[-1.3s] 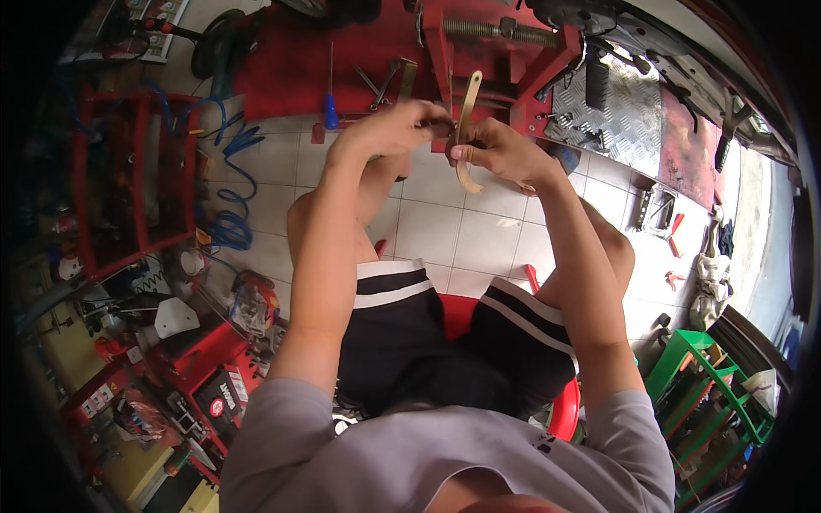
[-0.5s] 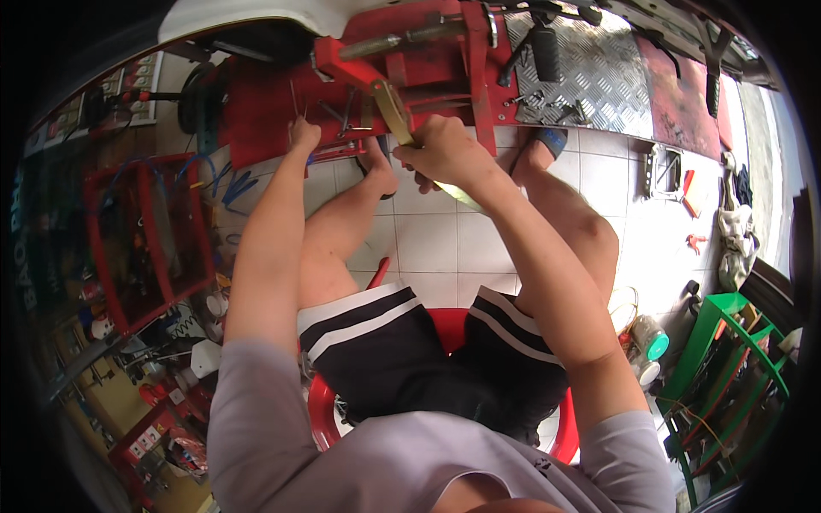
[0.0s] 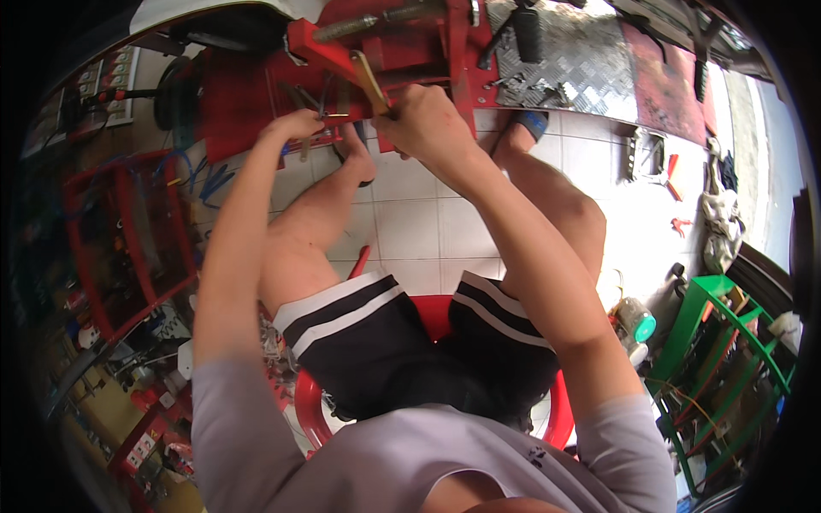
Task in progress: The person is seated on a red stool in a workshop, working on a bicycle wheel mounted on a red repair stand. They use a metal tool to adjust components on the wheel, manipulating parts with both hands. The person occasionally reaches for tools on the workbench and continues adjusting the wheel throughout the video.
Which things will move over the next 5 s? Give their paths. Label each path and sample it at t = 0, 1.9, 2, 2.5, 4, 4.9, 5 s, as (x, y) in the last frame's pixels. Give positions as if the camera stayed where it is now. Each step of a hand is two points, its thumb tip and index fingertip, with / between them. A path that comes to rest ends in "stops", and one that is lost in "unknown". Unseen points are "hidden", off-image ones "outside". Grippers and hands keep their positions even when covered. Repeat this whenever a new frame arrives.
long curved brass strip: (380, 105) (415, 85) (421, 86) (380, 160) (389, 147) (394, 152) (393, 153)
left hand: (320, 129)/(319, 122) (409, 112)/(395, 122) (412, 113)/(398, 123) (394, 106)/(387, 117) (383, 79)/(381, 94) stops
right hand: (384, 116)/(399, 126) (504, 87)/(511, 78) (503, 86)/(509, 80) (524, 85)/(521, 82) (398, 56)/(392, 53) stops

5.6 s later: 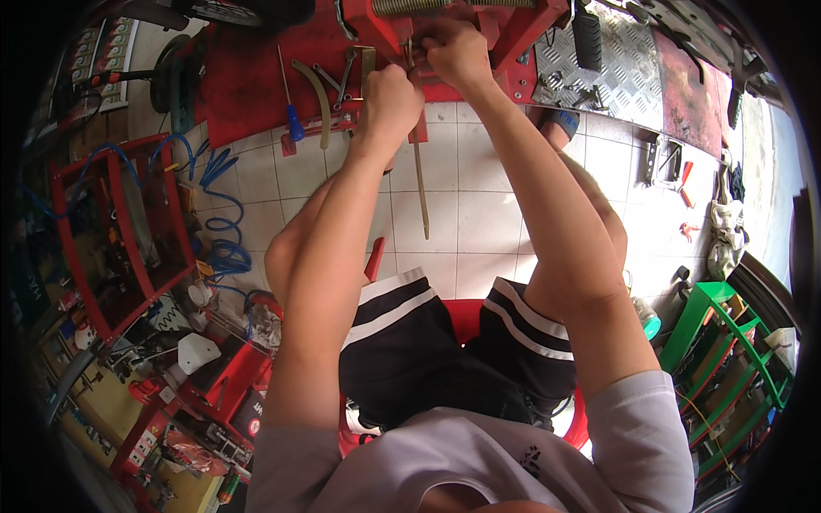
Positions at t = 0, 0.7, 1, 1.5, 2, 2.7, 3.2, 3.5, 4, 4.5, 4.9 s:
long curved brass strip: (417, 151) (431, 147) (432, 145) (427, 146) (429, 142) (426, 135) (419, 115) stops
left hand: (415, 74)/(408, 89) (420, 82)/(390, 71) (421, 66)/(392, 70) (419, 66)/(396, 70) (417, 77)/(378, 52) (431, 80)/(400, 67) (399, 64)/(380, 63) (398, 86)/(385, 82) (470, 133)/(451, 129) (481, 158)/(466, 152) (483, 129)/(475, 125)
right hand: (427, 42)/(418, 32) (424, 38)/(425, 33) (418, 39)/(420, 30) (417, 38)/(420, 34) (416, 36)/(420, 40) (420, 60)/(412, 44) (427, 48)/(412, 43) (509, 89)/(498, 95) (580, 103)/(578, 103) (529, 85)/(520, 72) (536, 91)/(533, 81)

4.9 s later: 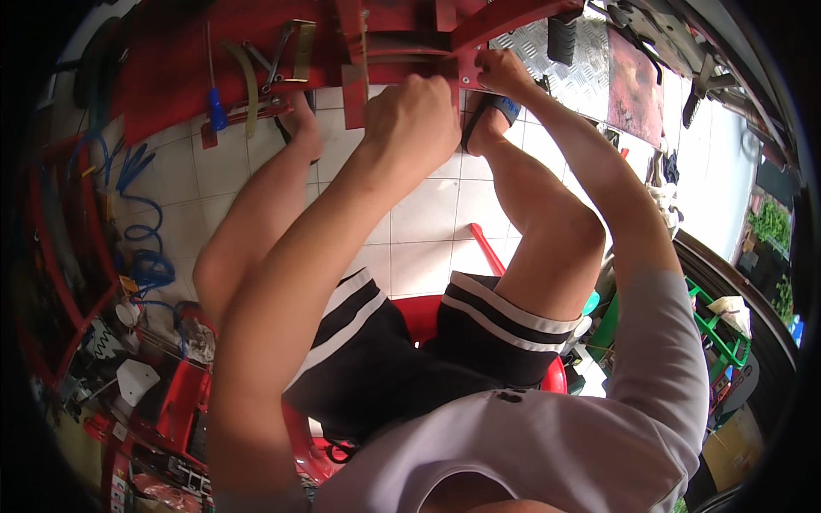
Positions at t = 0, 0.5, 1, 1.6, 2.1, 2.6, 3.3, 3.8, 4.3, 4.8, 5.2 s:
left hand: (441, 114)/(429, 108) (428, 37)/(429, 21) (337, 37)/(336, 30) (327, 19)/(328, 23) (339, 13)/(340, 23) (342, 9)/(348, 25) (331, 18)/(340, 24) (333, 15)/(343, 20) (336, 13)/(347, 12) (333, 15)/(347, 11) outside/(317, 5)
right hand: (482, 75)/(479, 65) (450, 23)/(435, 22) (401, 18)/(390, 26) outside/(375, 5) outside/(381, 1) outside/(383, 0) outside outside/(383, 1) outside/(378, 1) outside outside

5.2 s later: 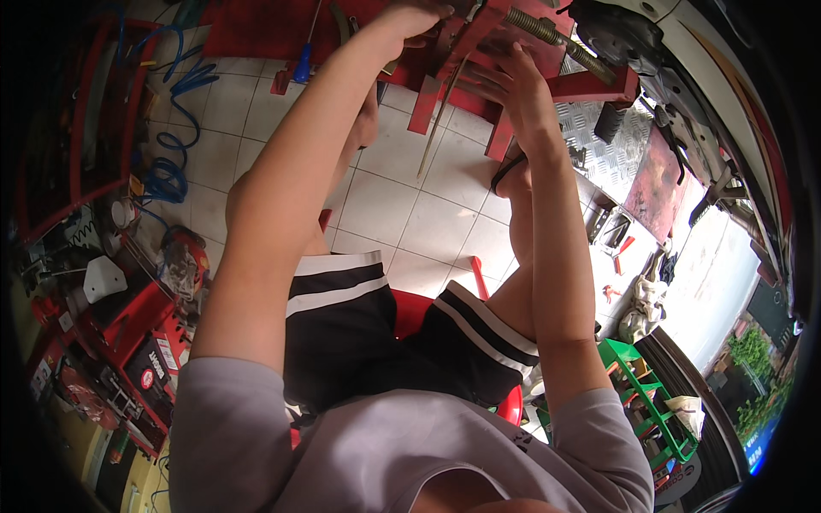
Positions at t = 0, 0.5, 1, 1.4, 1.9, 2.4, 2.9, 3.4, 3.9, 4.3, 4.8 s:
left hand: (452, 10)/(445, 21) outside/(436, 1) outside/(448, 9) (448, 4)/(440, 15) (449, 43)/(446, 31) (454, 47)/(452, 33) (442, 37)/(447, 30) (450, 38)/(458, 28) (448, 39)/(456, 32) (451, 39)/(451, 32) (451, 102)/(434, 109)
right hand: (517, 44)/(492, 38) (522, 48)/(495, 41) (522, 48)/(498, 43) (518, 46)/(495, 41) (518, 48)/(496, 44) (520, 51)/(488, 48) (517, 48)/(493, 41) (516, 46)/(488, 43) (517, 44)/(478, 48) (507, 49)/(491, 47) (461, 115)/(465, 120)

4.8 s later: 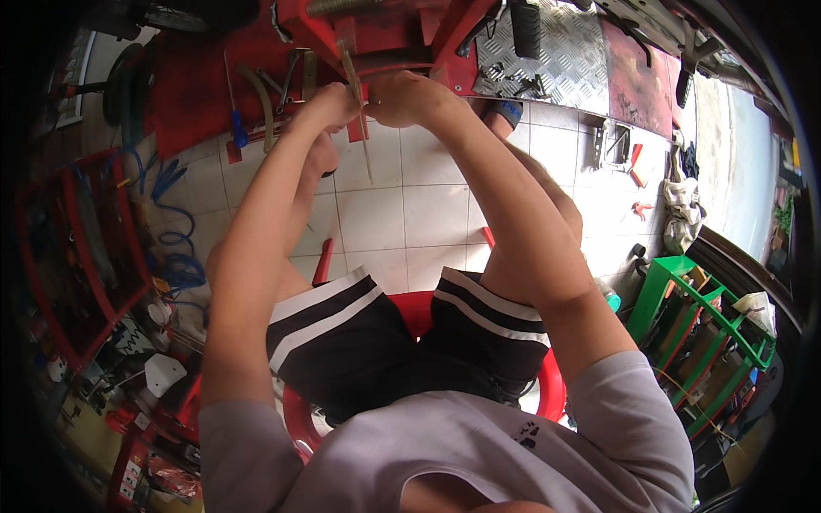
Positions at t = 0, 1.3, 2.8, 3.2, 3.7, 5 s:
left hand: (362, 101)/(354, 115) (426, 225)/(431, 190) (426, 241)/(436, 208) (419, 237)/(430, 208) (422, 231)/(428, 206) (426, 241)/(438, 204)
right hand: (371, 110)/(382, 110) (458, 139)/(454, 145) (469, 137)/(473, 143) (513, 86)/(515, 88) (502, 72)/(507, 64) (493, 74)/(495, 68)

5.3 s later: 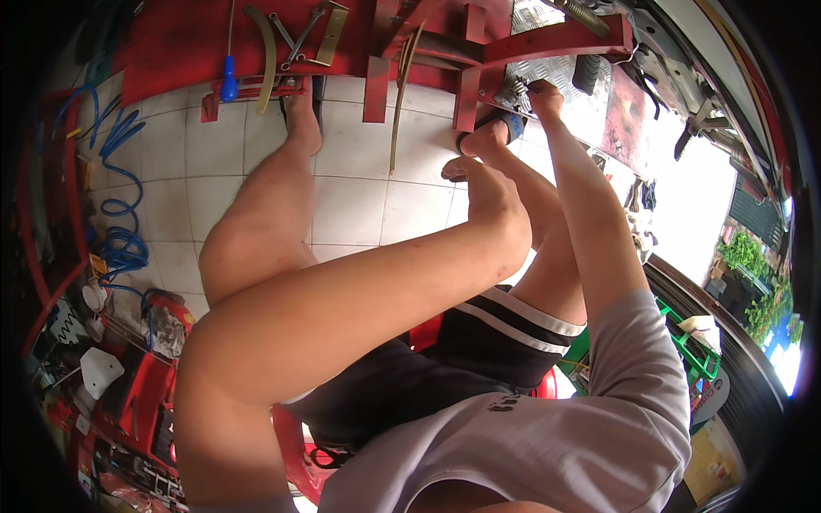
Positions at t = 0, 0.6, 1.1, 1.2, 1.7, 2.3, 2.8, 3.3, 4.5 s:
long curved brass strip: (399, 95) (399, 95) (399, 95) (399, 95) (399, 95) (399, 95) (399, 95) (399, 95) (382, 118)
left hand: (465, 250)/(475, 210) (462, 247)/(467, 214) (463, 246)/(466, 211) (462, 243)/(466, 209) (463, 242)/(467, 212) (468, 236)/(465, 212) (464, 227)/(463, 207) (408, 148)/(397, 139) (401, 88)/(392, 80)
right hand: (531, 91)/(528, 84) (522, 86)/(525, 79) (522, 82)/(524, 75) (522, 83)/(523, 76) (528, 80)/(532, 79) (519, 95)/(523, 91) (519, 111)/(523, 112) (493, 118)/(493, 110) (451, 85)/(446, 70)

